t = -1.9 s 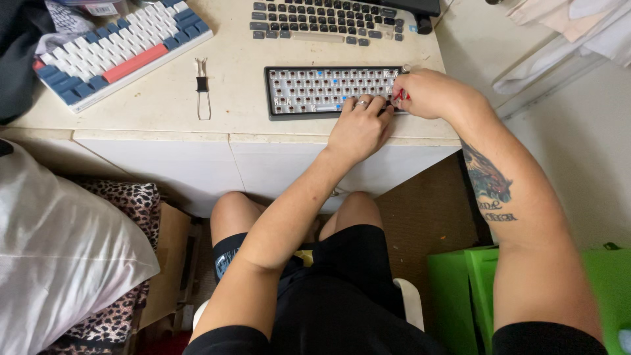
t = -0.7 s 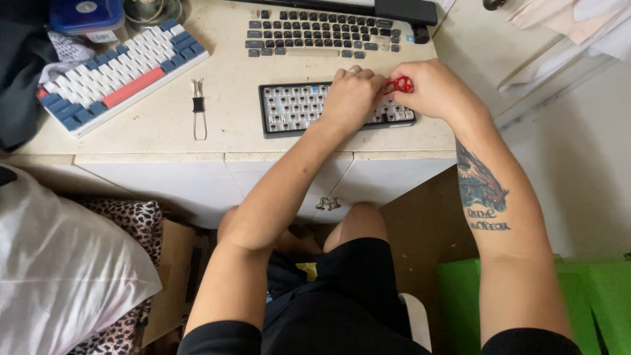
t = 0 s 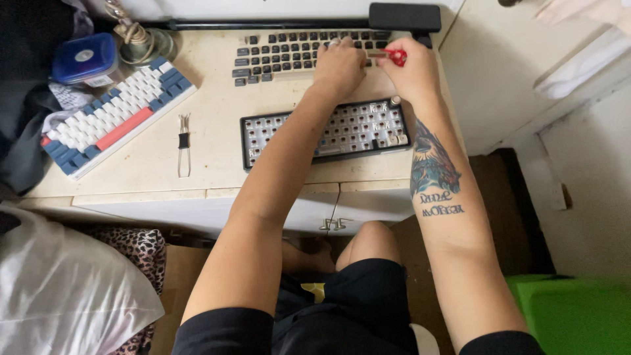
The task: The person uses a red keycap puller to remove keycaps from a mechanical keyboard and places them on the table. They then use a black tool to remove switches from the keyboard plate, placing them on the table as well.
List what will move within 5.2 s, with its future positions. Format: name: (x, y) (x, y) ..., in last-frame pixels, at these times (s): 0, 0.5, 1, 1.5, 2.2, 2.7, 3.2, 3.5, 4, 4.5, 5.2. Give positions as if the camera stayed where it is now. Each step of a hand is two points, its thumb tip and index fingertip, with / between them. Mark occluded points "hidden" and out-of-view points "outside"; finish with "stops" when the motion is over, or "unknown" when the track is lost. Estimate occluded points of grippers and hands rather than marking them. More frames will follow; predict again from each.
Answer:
red keycap puller: (393, 56) (384, 63) (385, 71) (404, 136) (395, 130) (394, 129) (401, 111) (395, 97) (385, 75) stops
translucent keycap: (371, 59) (361, 75) (361, 75) (361, 75) (361, 75) (361, 75) (361, 75) (361, 75) hidden hidden hidden
translucent keycap: hidden hidden hidden hidden hidden (388, 140) (391, 123) (382, 106) (374, 82) stops
left hand: (360, 74)/(360, 70) (345, 68)/(344, 68) (378, 163)/(375, 144) (380, 166)/(378, 147) (380, 168)/(378, 150) (378, 168)/(376, 155) (379, 167)/(377, 151) (367, 126)/(362, 111) (358, 76)/(357, 75) (359, 73)/(360, 73) (372, 81)/(375, 79)
right hand: (380, 60)/(389, 52) (370, 70)/(375, 59) (374, 77)/(376, 66) (400, 145)/(394, 127) (399, 140)/(395, 129) (396, 141)/(393, 132) (397, 124)/(395, 113) (392, 106)/(388, 94) (379, 83)/(380, 73) (381, 82)/(384, 70) (383, 79)/(382, 69)

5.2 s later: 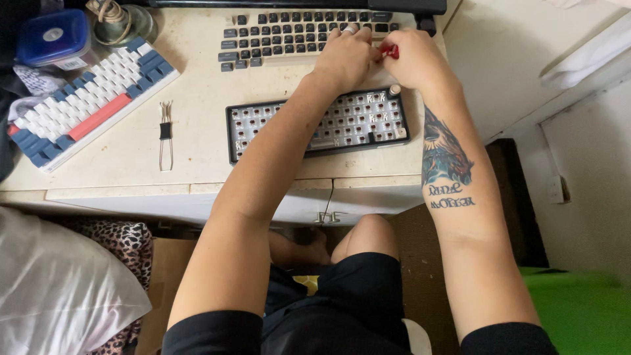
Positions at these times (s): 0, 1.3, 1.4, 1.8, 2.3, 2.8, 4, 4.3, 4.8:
red keycap puller: (388, 50) hidden hidden hidden (405, 49) (409, 47) (412, 116) (409, 110) (409, 106)
left hand: (374, 63)/(378, 60) (365, 57)/(362, 61) (364, 57)/(362, 61) (363, 59)/(363, 63) (371, 64)/(381, 61) (368, 61)/(380, 51) (386, 157)/(388, 140) stops
right hand: (386, 60)/(385, 49) (388, 53)/(384, 52) (389, 52)/(382, 53) (389, 50)/(383, 54) (398, 50)/(394, 47) (400, 47)/(397, 46) (400, 118)/(402, 114) (398, 114)/(399, 108) (396, 111)/(398, 106)

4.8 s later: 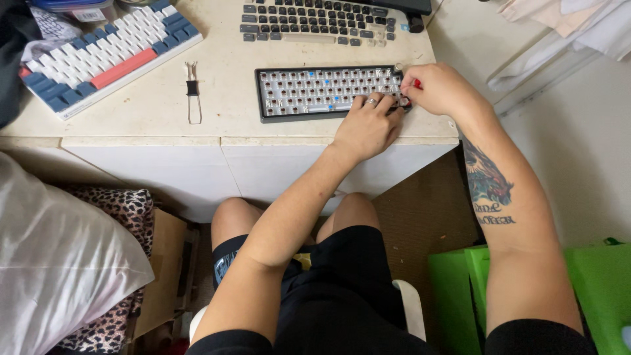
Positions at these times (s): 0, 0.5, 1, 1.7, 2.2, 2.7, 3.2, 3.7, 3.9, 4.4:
red keycap puller: (414, 86) (414, 93) (420, 91) (404, 80) (368, 84) hidden hidden hidden hidden (368, 82)
translucent keycap: (404, 102) (404, 101) (403, 101) (387, 86) (353, 77) (381, 70) (401, 44) (407, 43) (406, 41) (398, 41)
left hand: (396, 127)/(394, 116) (396, 126)/(400, 109) (395, 127)/(399, 109) (378, 102)/(376, 78) (348, 84)/(349, 67) (372, 78)/(374, 57) (399, 115)/(388, 81) (395, 114)/(385, 82) (388, 114)/(383, 80) (301, 120)/(267, 55)
right hand: (403, 90)/(404, 87) (410, 106)/(411, 93) (411, 105)/(411, 97) (395, 93)/(392, 76) (365, 91)/(365, 68) (387, 75)/(385, 65) (399, 48)/(399, 44) (407, 45)/(406, 42) (405, 45)/(407, 42) (395, 44)/(397, 44)

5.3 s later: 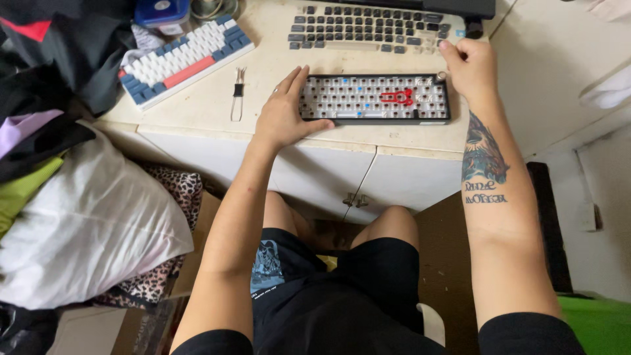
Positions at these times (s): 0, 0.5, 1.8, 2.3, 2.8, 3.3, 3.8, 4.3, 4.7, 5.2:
red keycap puller: (398, 97) (398, 97) (398, 97) (398, 97) (398, 97) (398, 97) (398, 97) (397, 88) (396, 92) (385, 85)
left hand: (331, 128)/(304, 67) (330, 119)/(314, 76) (327, 118)/(320, 97) (333, 122)/(327, 92) (336, 129)/(331, 90) (351, 187)/(355, 155) (360, 204)/(359, 176) (336, 112)/(323, 70) (324, 112)/(311, 77) (326, 111)/(315, 81)
right hand: (443, 45)/(455, 65) (397, 94)/(406, 85) (406, 121)/(412, 107) (402, 124)/(411, 104) (401, 126)/(410, 106) (371, 139)/(373, 125) (347, 154)/(342, 147) (401, 93)/(401, 79) (402, 98)/(400, 85) (386, 90)/(383, 83)

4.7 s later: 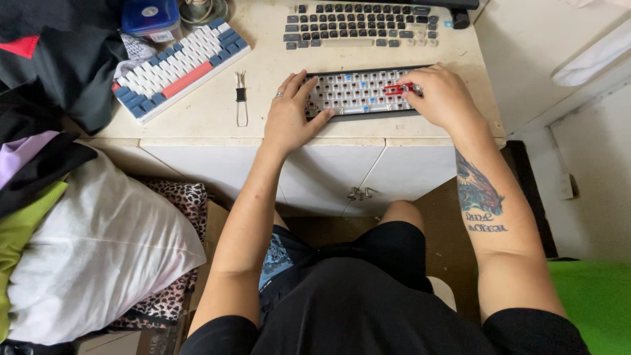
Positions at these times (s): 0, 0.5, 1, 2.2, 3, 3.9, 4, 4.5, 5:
red keycap puller: (399, 90) (391, 84) (369, 86) (370, 107) (368, 104) (215, 87) (214, 84) (215, 94) (215, 94)
black-handled wire switch puller: (241, 95) (241, 95) (241, 95) (241, 95) (241, 95) (241, 95) (241, 95) (243, 114) (282, 93)
left hand: (331, 114)/(314, 80) (332, 113)/(319, 83) (331, 115)/(319, 87) (339, 118)/(324, 83) (338, 118)/(314, 66) (211, 84)/(206, 86) (218, 90)/(212, 88) (245, 131)/(240, 120) (287, 104)/(265, 74)
right hand: (405, 95)/(403, 83) (391, 88)/(388, 82) (375, 83)/(374, 82) (377, 105)/(372, 100) (376, 103)/(374, 94) (232, 122)/(233, 104) (234, 123)/(236, 108) (267, 150)/(257, 145) (296, 138)/(295, 131)

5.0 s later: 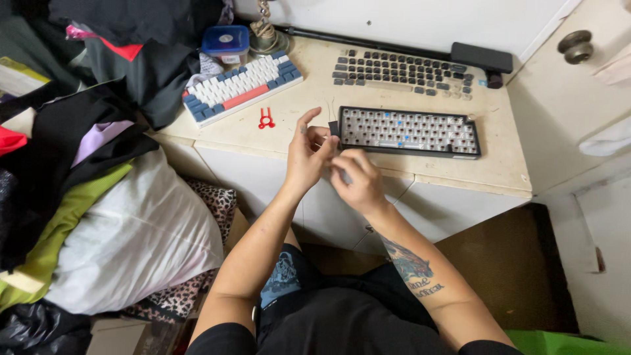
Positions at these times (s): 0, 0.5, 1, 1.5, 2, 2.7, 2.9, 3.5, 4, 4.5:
black-handled wire switch puller: (333, 128) (383, 141) (389, 136) (393, 123) (416, 117) (416, 133) stops
black keyboard with exposed switches: (409, 132) (409, 132) (409, 132) (408, 136) (443, 152) (448, 156) stops
left hand: (333, 139)/(320, 111) (380, 148)/(378, 150) (379, 153)/(373, 145) (361, 161)/(348, 106) (392, 175)/(383, 122) (396, 178)/(385, 125) stops
right hand: (336, 168)/(337, 162) (388, 129)/(376, 132) (396, 115)/(380, 124) (386, 121)/(386, 112) (414, 119)/(405, 109) (402, 136)/(405, 130) stops

